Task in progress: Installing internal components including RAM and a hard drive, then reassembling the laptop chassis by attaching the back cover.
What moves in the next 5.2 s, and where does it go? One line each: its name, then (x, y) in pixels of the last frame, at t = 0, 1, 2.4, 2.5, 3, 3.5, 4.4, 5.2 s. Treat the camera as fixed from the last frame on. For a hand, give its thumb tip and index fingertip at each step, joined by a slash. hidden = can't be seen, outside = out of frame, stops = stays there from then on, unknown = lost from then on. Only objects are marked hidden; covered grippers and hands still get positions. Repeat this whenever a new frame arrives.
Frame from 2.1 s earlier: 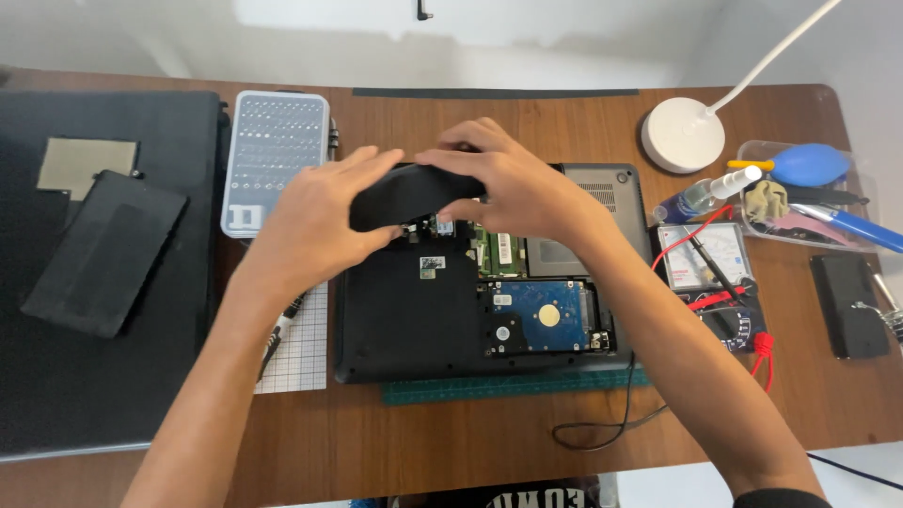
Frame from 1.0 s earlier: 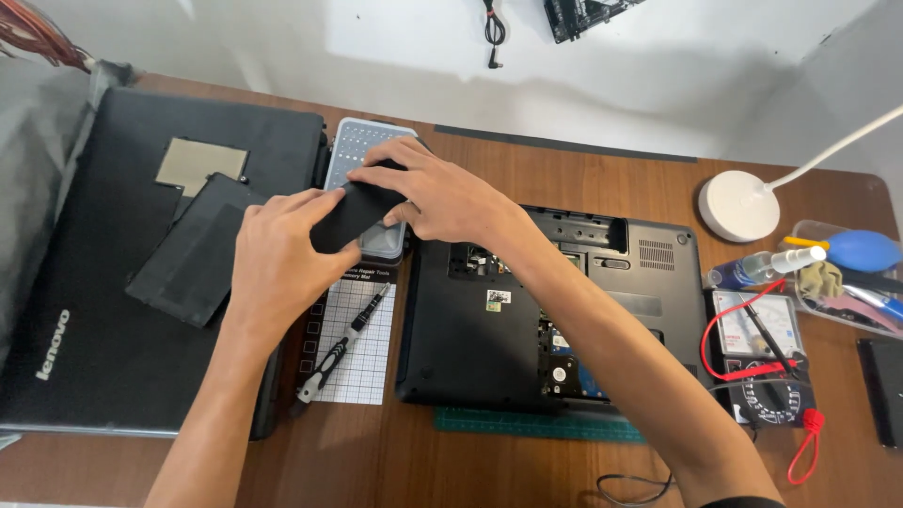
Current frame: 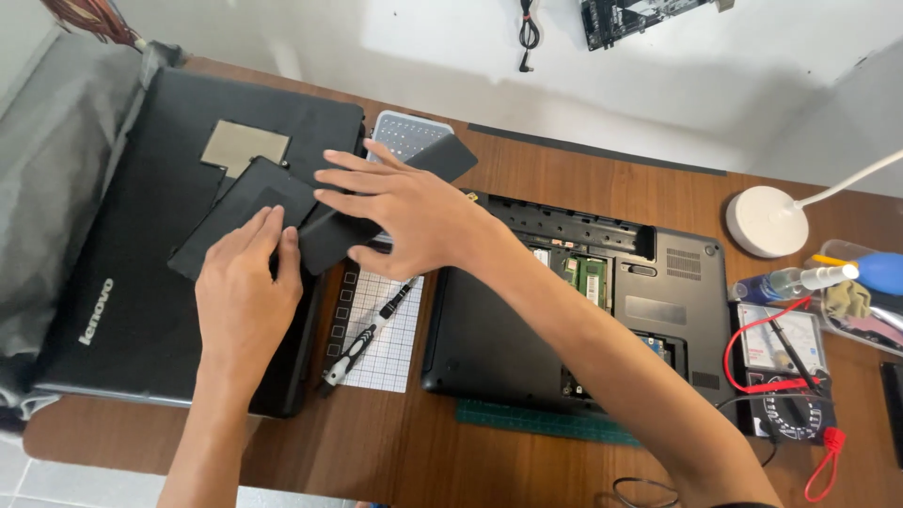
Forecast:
rectangular black hard drive cover: (240, 223) (227, 236) (553, 257) (587, 290) (630, 346) (636, 361) (622, 364) (624, 364)
left hand: (292, 231)/(281, 209) (245, 255)/(176, 215) (555, 274)/(574, 249) (591, 312)/(626, 300) (613, 378)/(647, 383) (626, 417)/(649, 357) (605, 426)/(619, 332) (611, 403)/(628, 336)
right hand: (348, 250)/(319, 200) (278, 209)/(265, 199) (630, 248)/(642, 250) (653, 272)/(647, 266) (696, 332)/(662, 325) (664, 406)/(654, 336) (664, 423)/(661, 364) (661, 405)/(661, 359)

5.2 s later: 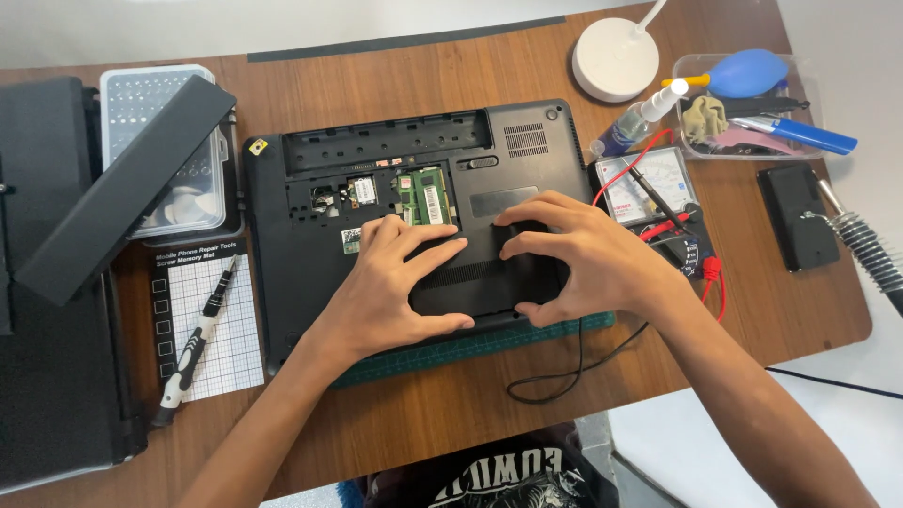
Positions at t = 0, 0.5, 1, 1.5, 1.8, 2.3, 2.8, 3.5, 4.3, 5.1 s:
left hand: (470, 321)/(466, 246) (475, 341)/(468, 249) (479, 335)/(465, 226) (464, 327)/(423, 246) (453, 329)/(425, 245) (426, 302)/(427, 243) (435, 321)/(430, 246) (468, 322)/(470, 229) (499, 326)/(486, 217) (501, 321)/(485, 217)
right hand: (518, 305)/(501, 259) (520, 306)/(515, 273) (520, 309)/(512, 266) (523, 317)/(509, 234) (521, 320)/(510, 238) (492, 332)/(470, 238) (482, 329)/(468, 242) (485, 307)/(500, 228) (518, 262)/(527, 230) (515, 247)/(513, 231)

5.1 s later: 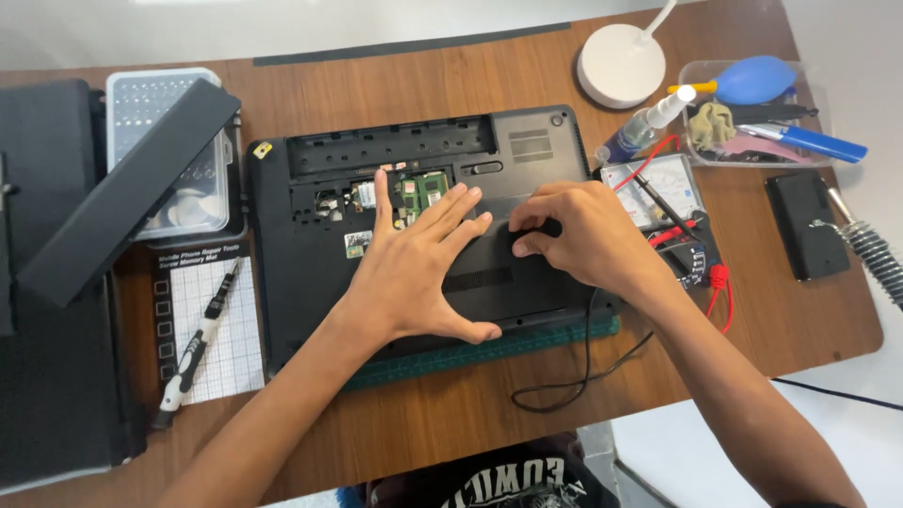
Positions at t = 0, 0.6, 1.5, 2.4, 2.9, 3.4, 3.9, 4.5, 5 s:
L-shaped black RAM cover with foil lining: (6, 247) (6, 247) (6, 247) (6, 247) outside outside (371, 177) (387, 194) (382, 197)
left hand: (505, 325)/(489, 220) (502, 327)/(490, 218) (430, 241)/(426, 206) outside outside outside (343, 222)/(325, 151) (365, 221)/(353, 161) (345, 205)/(319, 157)
right hand: (519, 250)/(518, 234) (497, 290)/(499, 277) (438, 221)/(437, 199) outside outside outside (453, 161)/(442, 100) (436, 218)/(448, 151) (438, 218)/(443, 153)

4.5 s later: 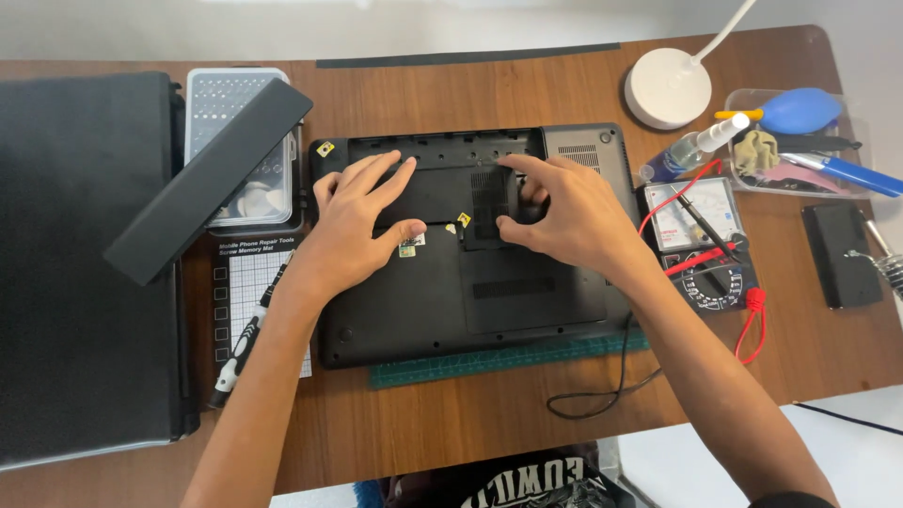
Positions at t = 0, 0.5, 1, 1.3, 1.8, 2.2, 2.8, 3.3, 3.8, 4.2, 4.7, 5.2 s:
left hand: (425, 225)/(417, 167) (407, 209)/(386, 162) (405, 210)/(361, 166) (401, 207)/(360, 181) (400, 207)/(358, 179) (401, 206)/(361, 186) (399, 209)/(381, 181) (402, 209)/(387, 183) (393, 207)/(362, 201) (402, 205)/(395, 190) (448, 250)/(433, 204) (252, 191)/(203, 153)
right hand: (495, 227)/(508, 164) (496, 226)/(503, 165) (499, 229)/(506, 161) (492, 228)/(499, 165) (488, 231)/(497, 161) (486, 234)/(500, 171) (503, 229)/(514, 164) (504, 214)/(510, 176) (506, 220)/(504, 198) (494, 220)/(488, 184) (464, 223)/(452, 209) (258, 160)/(192, 123)

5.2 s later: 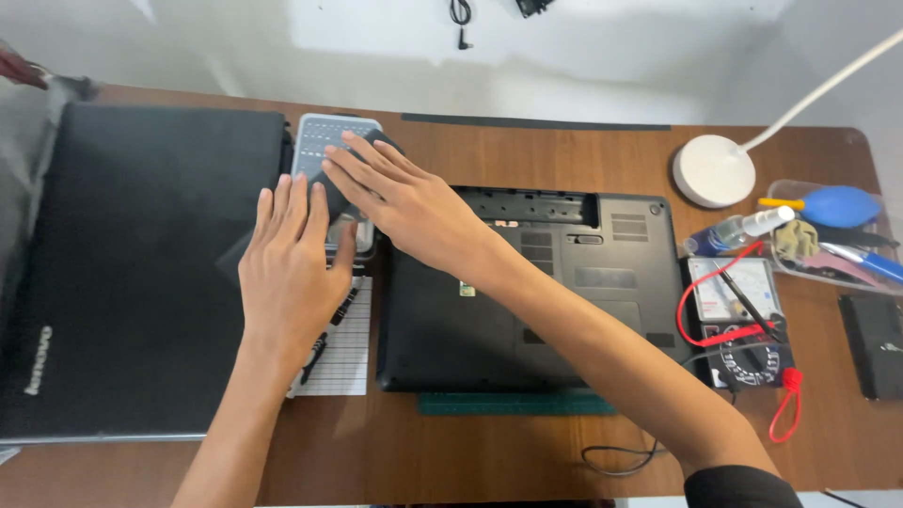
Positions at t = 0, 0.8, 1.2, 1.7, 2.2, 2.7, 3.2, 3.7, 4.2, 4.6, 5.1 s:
long black laptop battery: (316, 206) (328, 209) (488, 203) (518, 205) (511, 204) (509, 206) (516, 201) (514, 202) (524, 207) stops
left hand: (351, 222)/(320, 187) (329, 242)/(300, 185) (464, 233)/(463, 177) (493, 228)/(498, 185) (484, 208)/(498, 177) (479, 211)/(487, 187) (524, 223)/(501, 194) (521, 217)/(495, 181) (513, 223)/(509, 192) (552, 232)/(503, 192) (550, 233)/(504, 188)
right hand: (361, 197)/(323, 164) (395, 207)/(347, 173) (516, 232)/(503, 172) (545, 235)/(538, 189) (542, 211)/(529, 181) (540, 215)/(530, 183) (528, 221)/(526, 186) (533, 216)/(531, 177) (593, 213)/(562, 193) (580, 242)/(579, 184) (560, 237)/(573, 181)

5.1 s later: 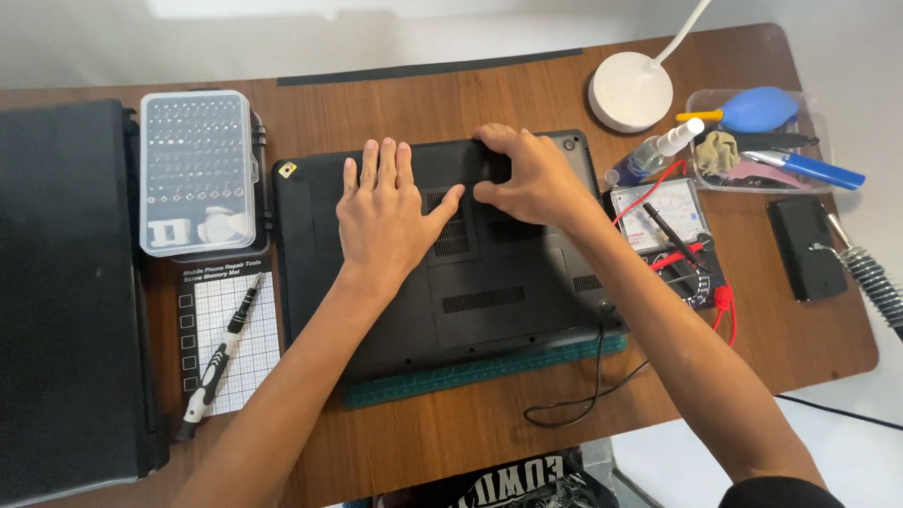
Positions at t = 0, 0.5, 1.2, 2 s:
left hand: (459, 190)/(401, 147) (460, 196)/(399, 148) (440, 215)/(323, 157) (447, 238)/(398, 163)
right hand: (469, 192)/(476, 126) (468, 183)/(475, 134) (461, 190)/(474, 135) (456, 228)/(458, 169)

